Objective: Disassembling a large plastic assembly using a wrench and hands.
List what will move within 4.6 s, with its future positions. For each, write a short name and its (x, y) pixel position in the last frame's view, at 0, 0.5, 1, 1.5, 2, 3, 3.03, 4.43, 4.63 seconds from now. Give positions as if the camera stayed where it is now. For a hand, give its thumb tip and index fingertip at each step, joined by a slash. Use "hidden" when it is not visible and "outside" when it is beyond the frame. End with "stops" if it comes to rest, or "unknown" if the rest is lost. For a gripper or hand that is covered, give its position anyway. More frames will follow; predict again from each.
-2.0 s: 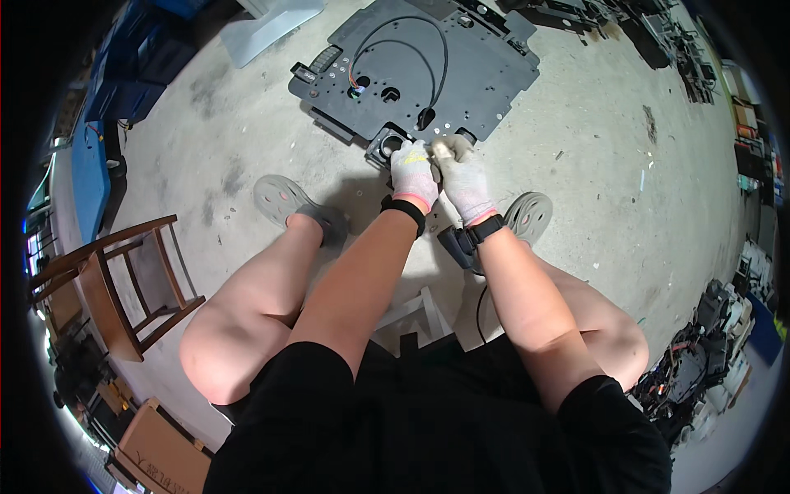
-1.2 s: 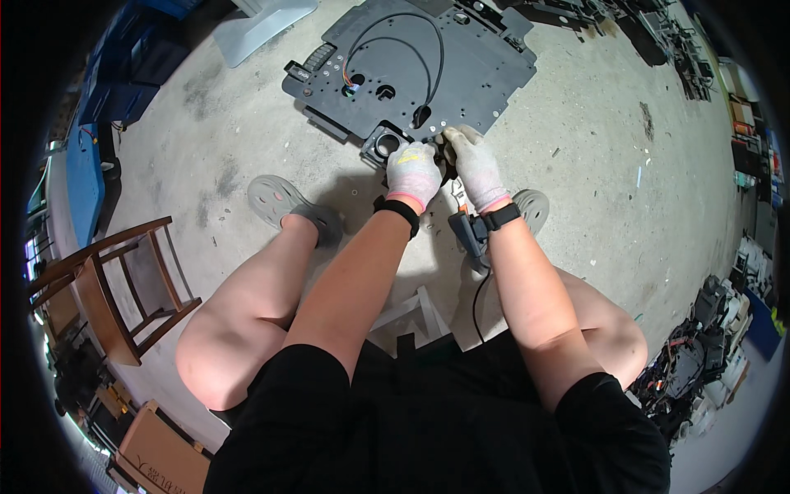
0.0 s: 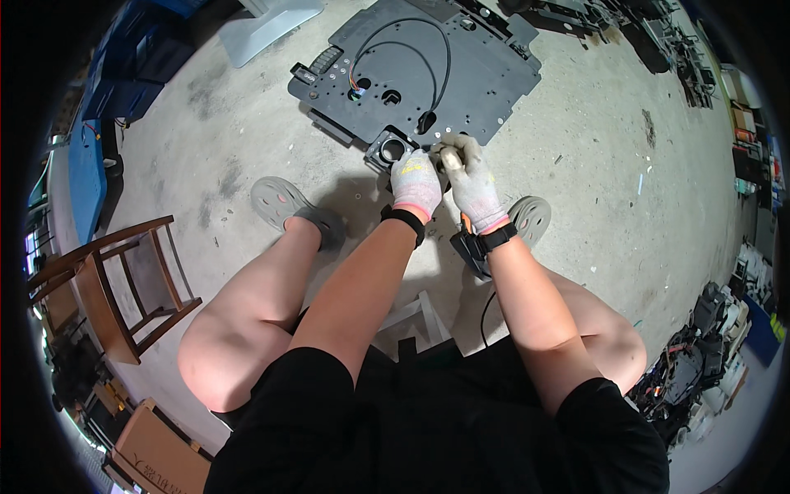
left hand: (433, 172)/(428, 170) (432, 173)/(430, 168) (443, 169)/(435, 163) (437, 166)/(434, 163) (432, 172)/(431, 167) (447, 167)/(442, 164) (448, 167)/(443, 164) (446, 175)/(450, 169) (446, 175)/(451, 171)
right hand: (445, 151)/(443, 147) (450, 147)/(450, 141) (452, 141)/(454, 141) (449, 152)/(444, 148) (450, 148)/(450, 142) (488, 147)/(488, 127) (488, 149)/(488, 127) (463, 176)/(476, 168) (464, 163)/(474, 166)

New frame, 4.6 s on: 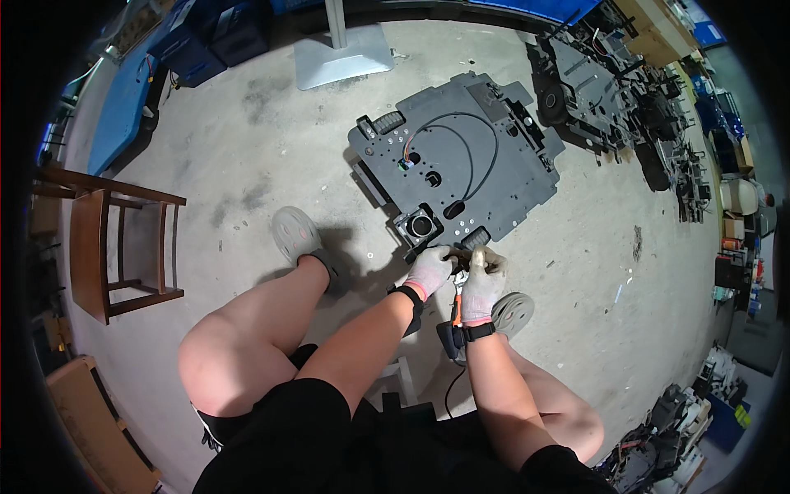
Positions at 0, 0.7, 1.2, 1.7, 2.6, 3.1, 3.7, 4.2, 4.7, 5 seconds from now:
right hand: (478, 253)/(485, 257) (484, 246)/(478, 241) (475, 255)/(473, 254) (473, 261)/(477, 258) (470, 239)/(461, 232) (476, 259)/(471, 275) (481, 253)/(478, 258) (488, 250)/(481, 238) (488, 241)/(480, 239) (490, 243)/(488, 235)

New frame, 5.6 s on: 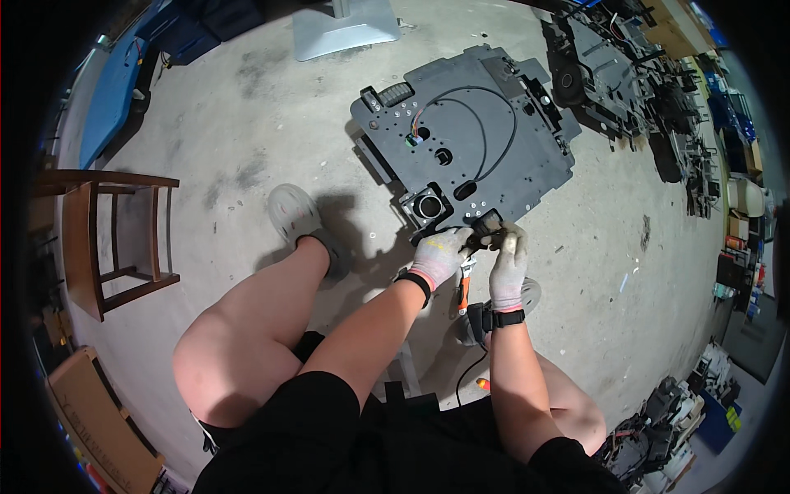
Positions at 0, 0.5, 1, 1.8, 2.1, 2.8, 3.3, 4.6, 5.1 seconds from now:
small black metal bracket: (476, 240) (476, 240) (476, 240) (476, 240) (476, 240) (476, 240) (476, 240) (482, 244) (523, 302)
hex key: (492, 235) hidden hidden (489, 244) (490, 242) (492, 238) hidden (537, 256) (525, 326)
left hand: (466, 248)/(466, 234) (467, 245)/(466, 232) (464, 245)/(467, 234) (466, 247)/(466, 235) (468, 245)/(468, 233) (468, 248)/(464, 235) (461, 245)/(461, 240) (481, 250)/(473, 232) (507, 265)/(497, 249)
right hand: (509, 233)/(500, 226) (487, 237)/(493, 222) (494, 238)/(477, 241) (509, 238)/(497, 229) (497, 232)/(481, 237) (498, 238)/(491, 229) (478, 228)/(465, 236) (571, 217)/(562, 208) (523, 271)/(512, 253)

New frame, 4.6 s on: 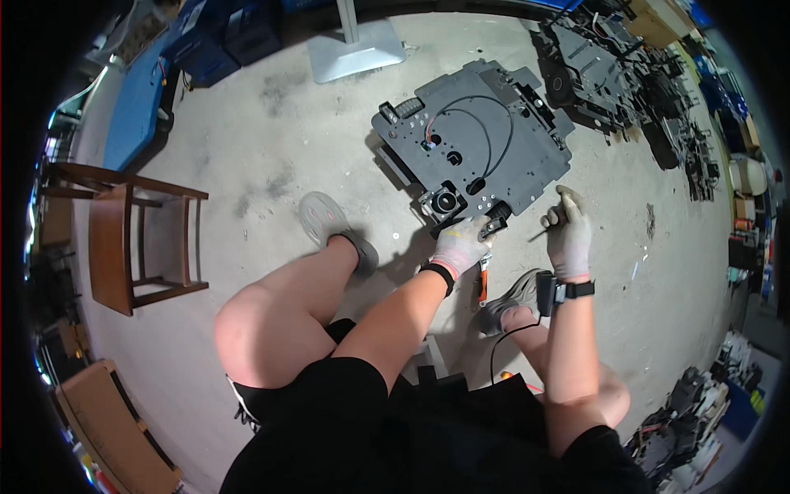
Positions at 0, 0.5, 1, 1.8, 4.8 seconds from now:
small black metal bracket: (491, 227) (531, 261) (657, 369) (699, 443) hidden
hex key: (541, 233) (533, 276) (603, 347) (661, 422) (618, 390)
left hand: (491, 238)/(483, 223) (512, 230)/(502, 219) (462, 235)/(487, 256) (424, 235)/(429, 244) (613, 316)/(611, 336)
right hand: (566, 195)/(558, 189) (525, 228)/(515, 220) (617, 277)/(631, 241) (696, 427)/(694, 422) (590, 427)/(607, 403)

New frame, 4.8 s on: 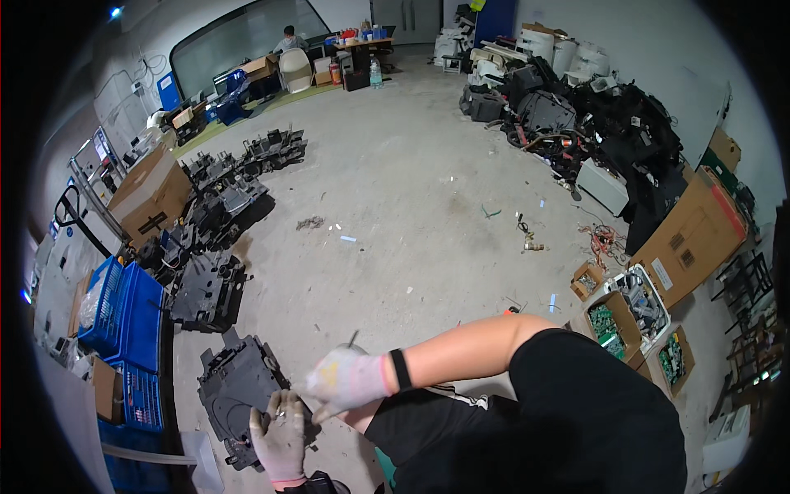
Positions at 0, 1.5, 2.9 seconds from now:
hex key: (353, 338) (494, 345) hidden
left hand: (252, 410)/(275, 396) (256, 458)/(259, 451) outside
right hand: (318, 419)/(316, 393) (543, 309)/(535, 311) (262, 432)/(260, 420)

